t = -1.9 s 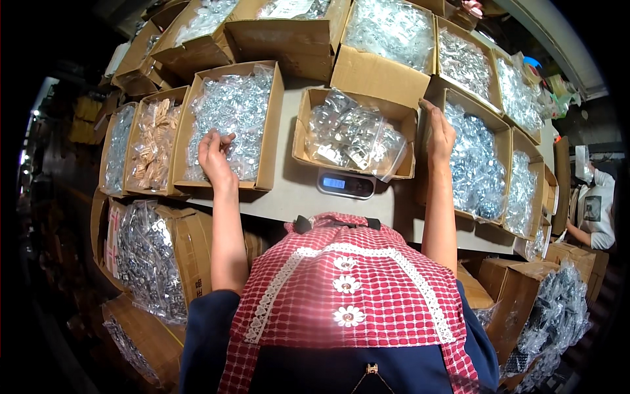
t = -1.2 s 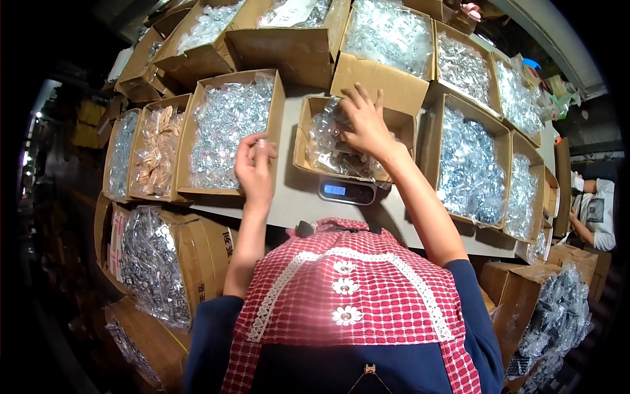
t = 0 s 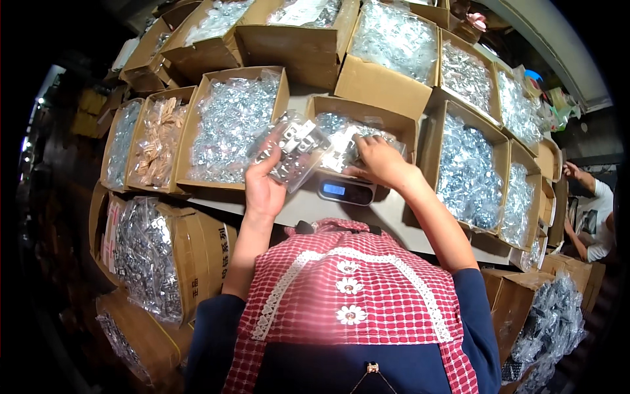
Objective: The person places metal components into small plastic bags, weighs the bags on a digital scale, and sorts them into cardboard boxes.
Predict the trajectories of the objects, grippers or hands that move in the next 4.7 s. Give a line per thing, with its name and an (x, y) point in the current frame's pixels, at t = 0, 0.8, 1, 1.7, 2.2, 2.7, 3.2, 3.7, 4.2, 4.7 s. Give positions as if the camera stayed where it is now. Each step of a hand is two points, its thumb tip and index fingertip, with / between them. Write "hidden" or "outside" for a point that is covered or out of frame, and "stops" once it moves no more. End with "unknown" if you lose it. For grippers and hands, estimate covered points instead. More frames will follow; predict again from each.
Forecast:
large zip bag of flat metal pieces: (290, 150) (302, 132) (288, 169) (280, 192) (255, 184) (251, 193) (245, 195) (262, 203) (246, 200) (250, 198)
small bag of copper-colored pieces: hidden hidden (357, 150) (301, 172) (290, 186) (294, 195) (284, 191) (298, 207) (280, 211) (286, 209)
small bag of bluish metal parts: (330, 123) (330, 123) (330, 123) (330, 123) (330, 123) (330, 123) (325, 127) (292, 173) (287, 179) (299, 182)
small bag of silver parts: hidden hidden hidden hidden hidden (365, 159) (365, 159) (366, 157) (367, 156) (331, 152)
left hand: (277, 147)/(284, 127) (267, 152)/(301, 139) (267, 161)/(278, 150) (287, 171)/(302, 164) (266, 163)/(283, 158) (272, 168)/(279, 166) (261, 169)/(270, 167) (258, 164)/(291, 150) (256, 181)/(281, 160) (279, 165)/(317, 162)
right hand: (349, 163)/(358, 134) (319, 175)/(314, 160) (343, 155)/(341, 148) (316, 170)/(315, 157) (401, 143)/(403, 141) (306, 193)/(303, 194) (340, 127)/(341, 119) (326, 165)/(318, 161) (359, 147)/(356, 147) (354, 157)/(344, 156)

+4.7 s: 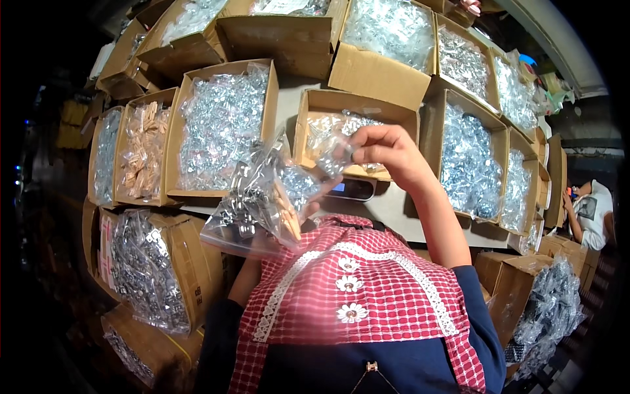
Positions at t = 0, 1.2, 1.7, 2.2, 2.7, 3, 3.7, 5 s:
large zip bag of flat metal pieces: (248, 205) (243, 203) (246, 204) (244, 209) (235, 208) (244, 207) (228, 212) (240, 186)
small bag of copper-colored pieces: (287, 214) (276, 210) (280, 215) (284, 215) (270, 216) (283, 213) (263, 217) (281, 189)
small bag of bluish metal parts: (298, 184) (291, 183) (291, 183) (289, 183) (280, 186) (287, 184) (266, 185) (290, 160)
small bag of silver parts: (335, 156) (412, 132) (420, 145) (368, 148) (379, 163) (385, 171) (385, 171) hidden
small zip bag of shiny metal parts: (354, 124) (354, 124) (354, 124) (354, 124) (354, 124) (344, 128) (352, 138) (362, 175)
left hand: (276, 168)/(315, 160) (263, 180)/(291, 164) (260, 185)/(292, 164) (256, 181)/(301, 166) (250, 188)/(292, 164) (257, 180)/(297, 166) (244, 178)/(270, 166) (248, 161)/(281, 145)
right hand: (359, 159)/(348, 157) (430, 135)/(419, 117) (431, 117)/(423, 130) (370, 155)/(371, 151) (373, 157)/(374, 154) (375, 145)/(374, 142) (370, 140)/(369, 125) (335, 162)/(334, 125)

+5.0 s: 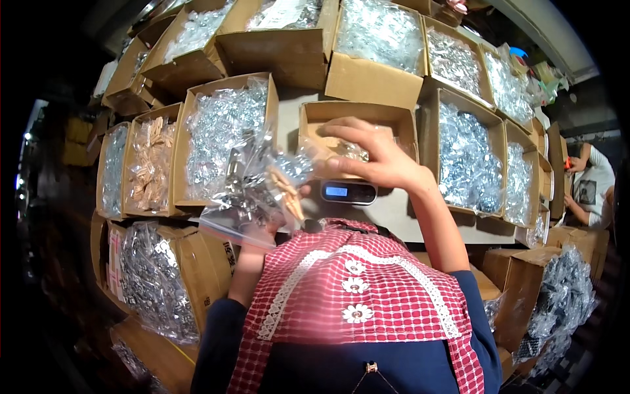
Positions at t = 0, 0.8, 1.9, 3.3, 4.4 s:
large zip bag of flat metal pieces: (246, 192) (353, 143) (356, 136) stops
small zip bag of shiny metal parts: (352, 150) (418, 152) (366, 166) stops
left hand: (253, 168)/(284, 152) (337, 127)/(340, 130) (358, 179)/(361, 179) (355, 181)/(359, 175) (354, 180)/(356, 175)
right hand: (336, 163)/(333, 129) (417, 160)/(417, 142) (384, 176)/(383, 151) (384, 174)/(389, 151) (378, 180)/(388, 151)

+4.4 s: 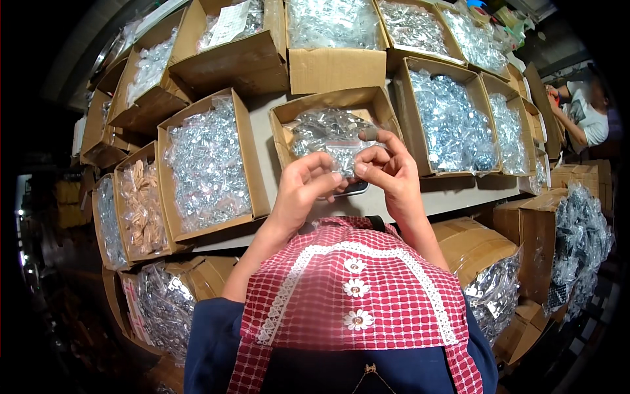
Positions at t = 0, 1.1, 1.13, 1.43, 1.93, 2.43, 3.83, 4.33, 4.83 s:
small zip bag of shiny metal parts: (345, 158) (346, 162) (346, 162) (345, 162) (344, 163) (344, 167) (345, 173) (349, 178) (353, 178)
left hand: (337, 175)/(338, 168) (338, 180)/(337, 164) (338, 179)/(337, 164) (338, 175)/(338, 165) (335, 175)/(332, 170) (338, 179)/(337, 171) (340, 181)/(342, 175) stops
right hand: (361, 168)/(365, 135) (353, 178)/(361, 140) (352, 178)/(361, 140) (350, 179)/(356, 143) (352, 177)/(354, 142) (355, 178)/(355, 144) (352, 179)/(356, 145) (356, 179)/(356, 146) (359, 176)/(355, 148)

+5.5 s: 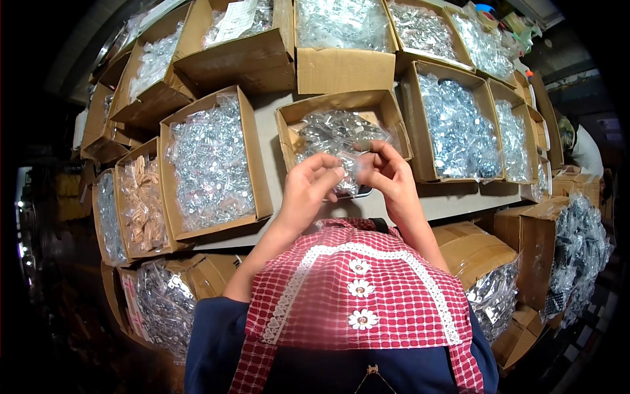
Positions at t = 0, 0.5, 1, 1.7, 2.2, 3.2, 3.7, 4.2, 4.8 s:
small zip bag of shiny metal parts: (349, 173) (357, 173) (357, 168) (359, 167) (353, 166) (349, 159) (358, 158) (350, 163) (350, 161)
left hand: (340, 171)/(341, 167) (349, 176)/(350, 175) (346, 173)/(348, 170) (352, 182)/(351, 169) (344, 165)/(346, 166) (343, 171)/(338, 162) (345, 170)/(344, 162) (343, 174)/(334, 157) (332, 177)/(332, 158)
right hand: (362, 174)/(359, 147) (368, 166)/(369, 145) (367, 173)/(370, 144) (364, 172)/(366, 146) (362, 161)/(367, 137) (354, 165)/(363, 137) (367, 165)/(372, 142) (364, 178)/(374, 140) (362, 178)/(375, 139)

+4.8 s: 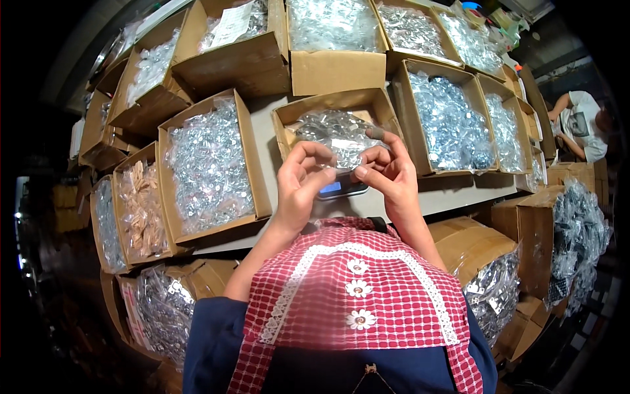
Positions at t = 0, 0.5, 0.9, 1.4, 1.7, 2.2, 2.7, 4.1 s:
left hand: (330, 170)/(329, 153) (331, 167)/(328, 155) (333, 169)/(327, 157) (336, 176)/(329, 159) (334, 177)/(327, 158) (334, 173)/(325, 156) (332, 173)/(324, 157) (339, 182)/(331, 162)

